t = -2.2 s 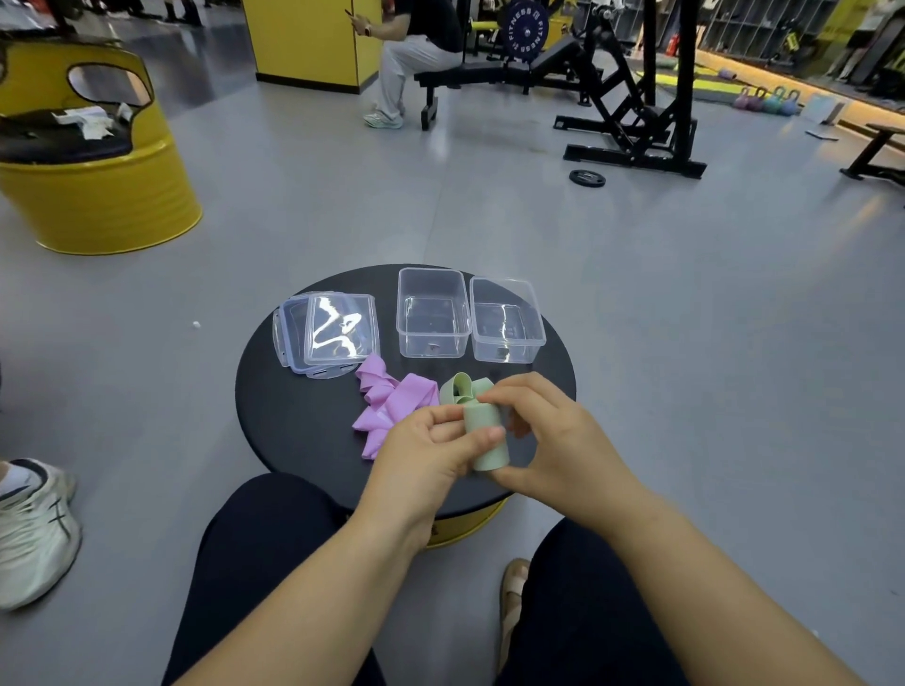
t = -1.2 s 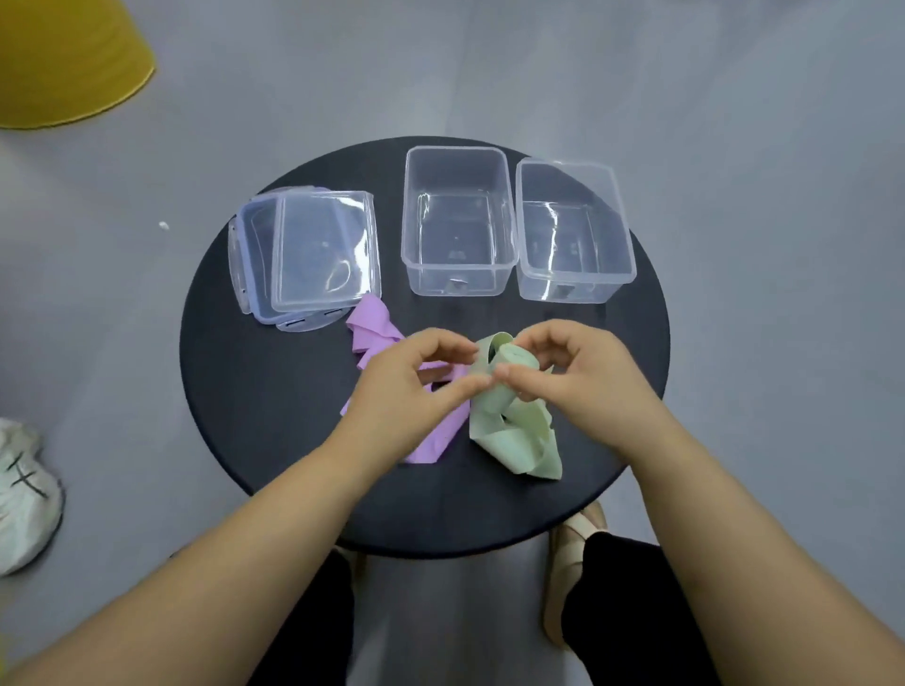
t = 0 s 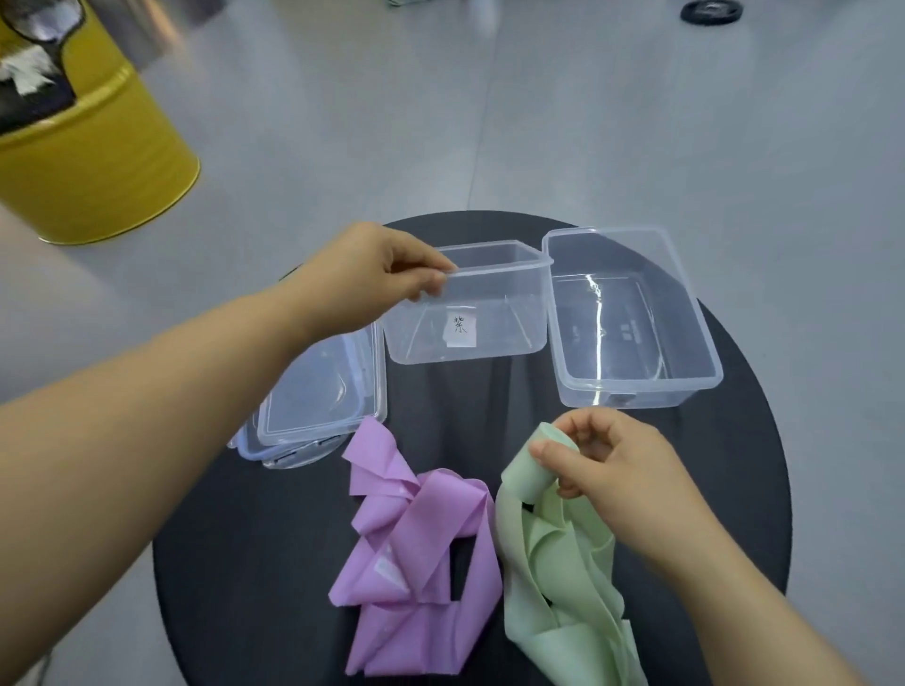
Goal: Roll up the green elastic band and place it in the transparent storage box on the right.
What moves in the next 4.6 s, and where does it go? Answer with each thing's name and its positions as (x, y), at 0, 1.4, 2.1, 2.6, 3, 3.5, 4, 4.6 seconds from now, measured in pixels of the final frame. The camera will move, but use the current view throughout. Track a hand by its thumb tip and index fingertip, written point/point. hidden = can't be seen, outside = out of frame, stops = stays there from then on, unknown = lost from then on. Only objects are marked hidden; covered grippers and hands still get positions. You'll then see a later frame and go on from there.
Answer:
rolled green elastic band: (539, 461) (760, 425) (672, 384) (598, 393) (597, 403) (593, 406) stops
transparent storage box: (464, 301) (465, 327) stops
transparent storage box: (626, 317) (637, 325) (629, 340) stops
left hand: (432, 275)/(458, 271) (613, 331)/(632, 312) (595, 423)/(587, 408) (585, 425)/(588, 417) (581, 420)/(579, 414) (583, 423)/(579, 418) stops
right hand: (526, 443)/(540, 444) (763, 391)/(769, 404) (678, 373)/(692, 363) (593, 392)/(595, 379) (590, 413)/(585, 399) (588, 413)/(574, 397) (581, 411)/(577, 401) (583, 412)/(591, 395)

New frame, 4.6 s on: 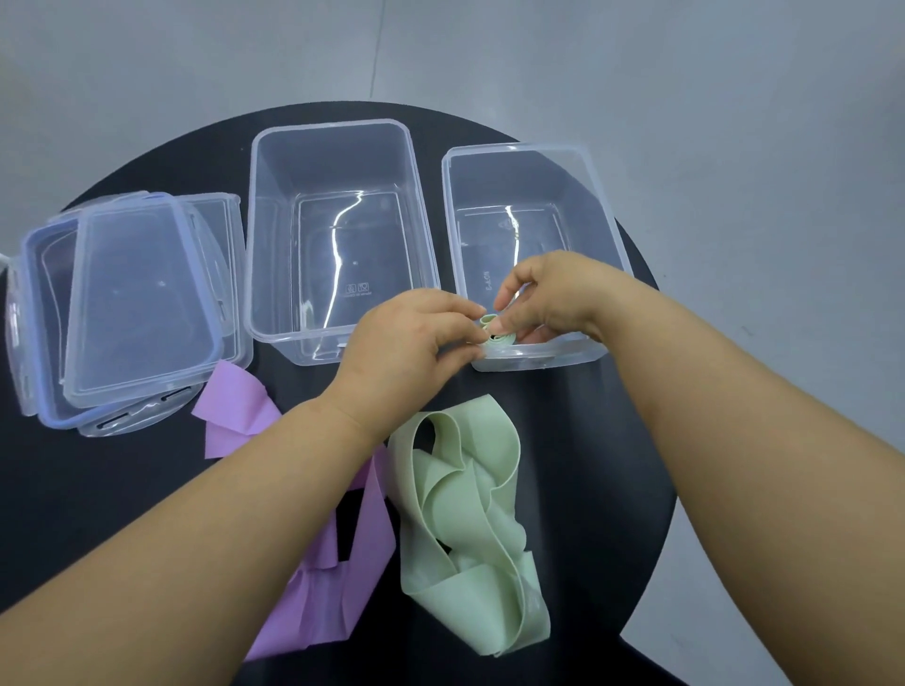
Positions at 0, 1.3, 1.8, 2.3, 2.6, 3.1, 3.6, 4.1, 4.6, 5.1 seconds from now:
green elastic loop band: (468, 560) (468, 560) (468, 560) (468, 560) (468, 560) (468, 560) (468, 560) (468, 560) (466, 558) (418, 476)
green elastic loop band: (464, 491) (464, 491) (464, 491) (464, 491) (464, 491) (464, 491) (464, 491) (464, 491) (464, 491) (493, 502)
left hand: (488, 347)/(483, 346) (468, 336)/(478, 325) (470, 329)/(478, 322) (468, 328)/(481, 319) (480, 358)/(475, 337) (484, 353)/(479, 327) (479, 349)/(479, 329) (461, 343)/(455, 346) (433, 486)/(406, 405) (314, 416)/(324, 431)
right hand: (485, 335)/(494, 316) (500, 308)/(518, 306) (507, 295)/(505, 280) (497, 337)/(478, 322) (489, 342)/(477, 324) (484, 340)/(477, 324) (490, 318)/(483, 313) (496, 301)/(486, 299) (447, 513)/(460, 475) (578, 464)/(572, 453)

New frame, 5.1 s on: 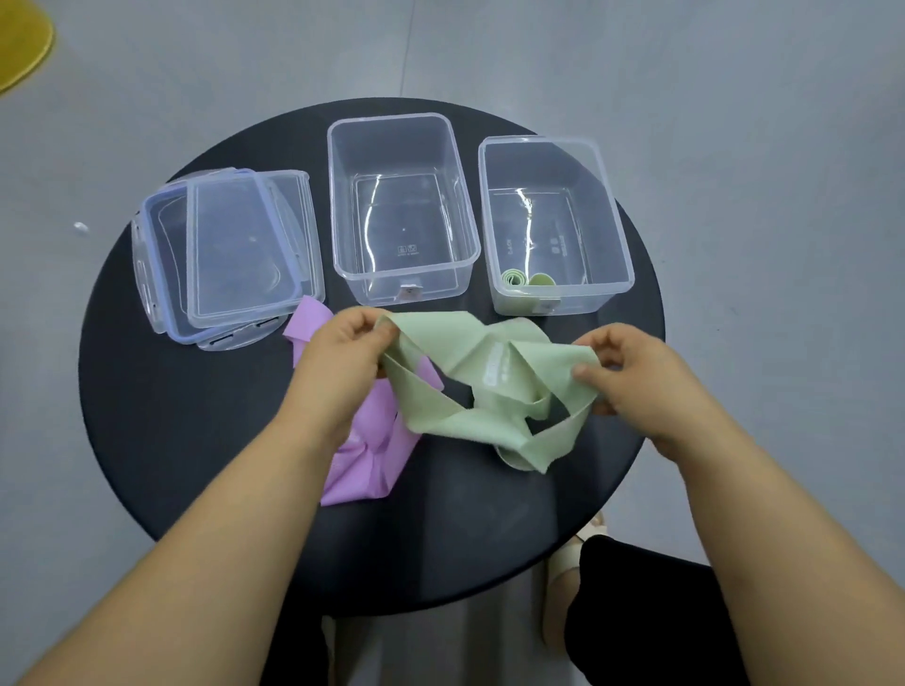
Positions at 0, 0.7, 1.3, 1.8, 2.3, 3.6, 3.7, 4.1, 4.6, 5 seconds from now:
green elastic loop band: (460, 371) (435, 370) (417, 378) (413, 341) (410, 345) (420, 345) (432, 331) (440, 329) (491, 415) (529, 347)
green elastic loop band: (513, 386) (491, 384) (481, 387) (524, 373) (540, 368) (515, 469) stops
left hand: (388, 323)/(399, 329) (423, 315)/(450, 328) (447, 314)/(426, 347) (383, 283)/(412, 296) (353, 274)/(361, 288) (405, 294)/(455, 290) (408, 296)/(467, 285) (414, 289)/(437, 262) (449, 310)/(473, 305) (470, 361)/(463, 366)
right hand: (575, 367)/(571, 356) (493, 383)/(510, 333) (513, 398)/(526, 351) (578, 338)/(567, 313) (563, 340)/(556, 352) (468, 363)/(476, 318) (446, 373)/(464, 309) (431, 380)/(427, 360) (507, 337)/(436, 329) (536, 290)/(470, 275)

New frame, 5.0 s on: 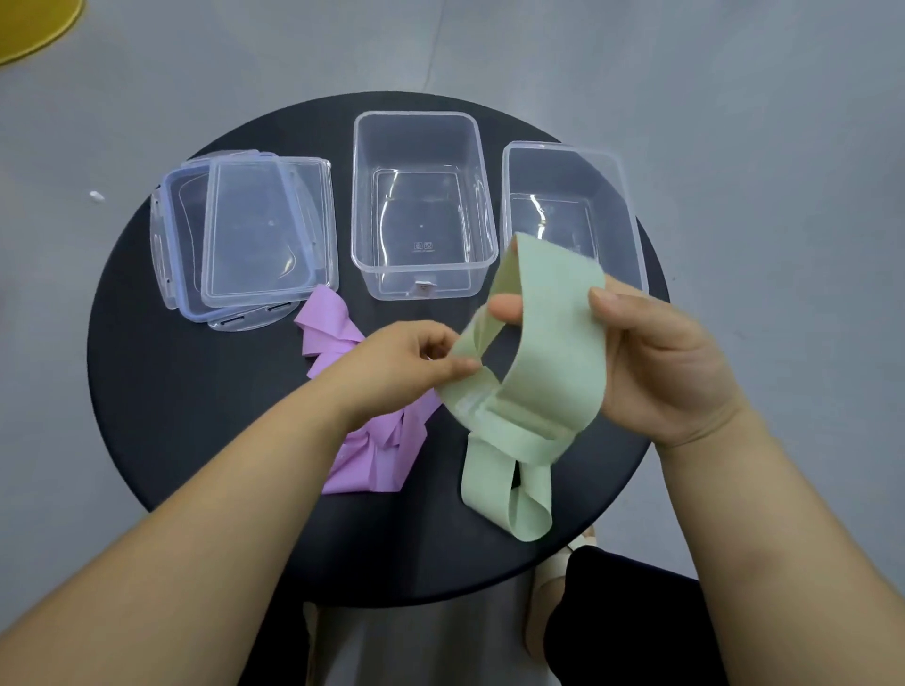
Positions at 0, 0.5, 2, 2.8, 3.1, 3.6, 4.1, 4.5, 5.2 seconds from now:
green elastic loop band: (544, 354) (483, 379) (437, 396) (495, 467) hidden hidden hidden hidden hidden
left hand: (482, 363)/(475, 367) (400, 257)/(423, 284) (384, 283)/(386, 282) (496, 318)/(507, 280) unknown
right hand: (561, 299)/(496, 278) (590, 276)/(555, 296) (502, 398)/(524, 426) (546, 291)/(537, 301) unknown

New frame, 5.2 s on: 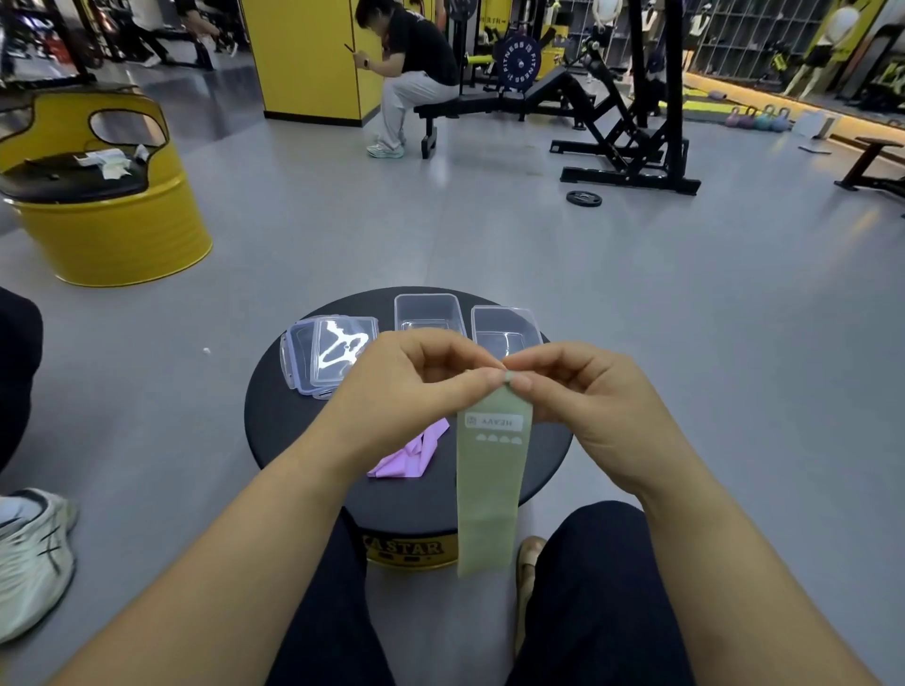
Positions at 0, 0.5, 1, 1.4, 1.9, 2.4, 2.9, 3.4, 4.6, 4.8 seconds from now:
green elastic loop band: (491, 467) (473, 434) (495, 442) (483, 431) (472, 437) (490, 428) (479, 432) (483, 432) (475, 473) (482, 450)
left hand: (515, 380)/(513, 375) (496, 367)/(497, 349) (494, 368)/(500, 356) (489, 377)/(501, 357) (493, 372)/(493, 353) (497, 375)/(500, 352) (489, 377)/(495, 353) (491, 374)/(483, 349) (495, 431)/(518, 433) (494, 412)/(514, 429)
right hand: (512, 381)/(496, 370) (504, 359)/(493, 356) (504, 362)/(498, 356) (502, 371)/(503, 352) (491, 374)/(492, 354) (504, 365)/(495, 355) (498, 375)/(497, 355) (506, 374)/(504, 354) (498, 494)/(456, 411) (516, 469)/(474, 391)

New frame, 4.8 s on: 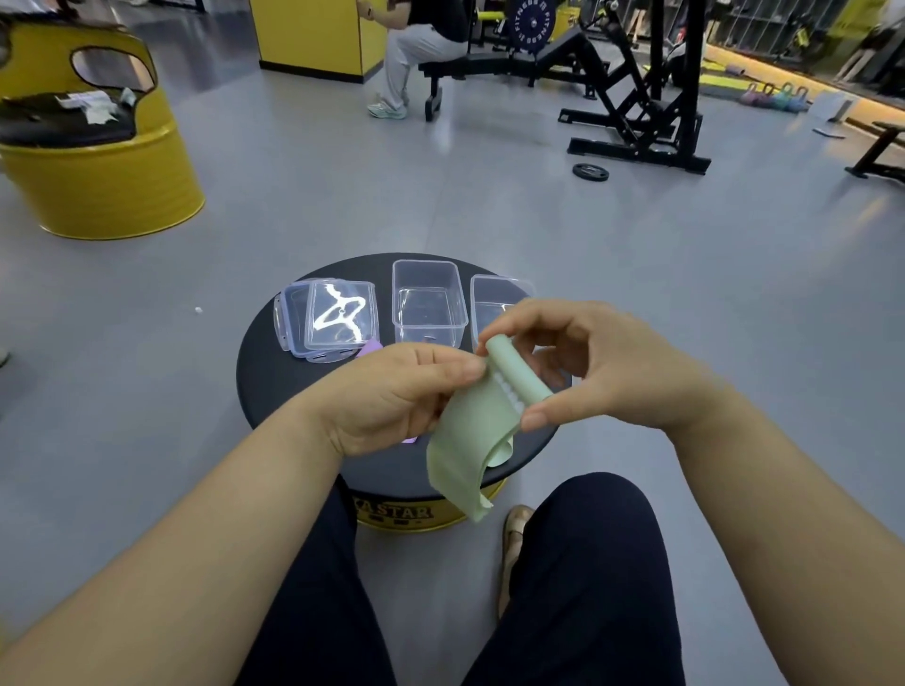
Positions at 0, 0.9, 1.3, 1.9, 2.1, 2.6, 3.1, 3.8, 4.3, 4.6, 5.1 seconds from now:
green elastic loop band: (484, 410) (483, 424) (486, 434) (468, 386) (469, 390) (473, 409) (480, 411) (485, 413) (477, 410) (486, 409) (465, 427)
left hand: (498, 373)/(517, 392) (530, 383)/(526, 406) (540, 402)/(533, 414) (481, 337)/(499, 329) (475, 342)/(481, 326) (487, 356)/(486, 336) (483, 351)/(487, 335) (497, 368)/(492, 330) (481, 372)/(489, 343) (497, 376)/(490, 340) (494, 399)/(499, 389)
right hand: (519, 430)/(478, 348) (521, 446)/(479, 359) (522, 449)/(491, 371) (504, 353)/(491, 336) (492, 339)/(494, 332) (500, 349)/(498, 340) (487, 362)/(497, 347) (496, 362)/(501, 348) (502, 352)/(491, 350) (505, 372)/(499, 352) (488, 434)/(457, 348)

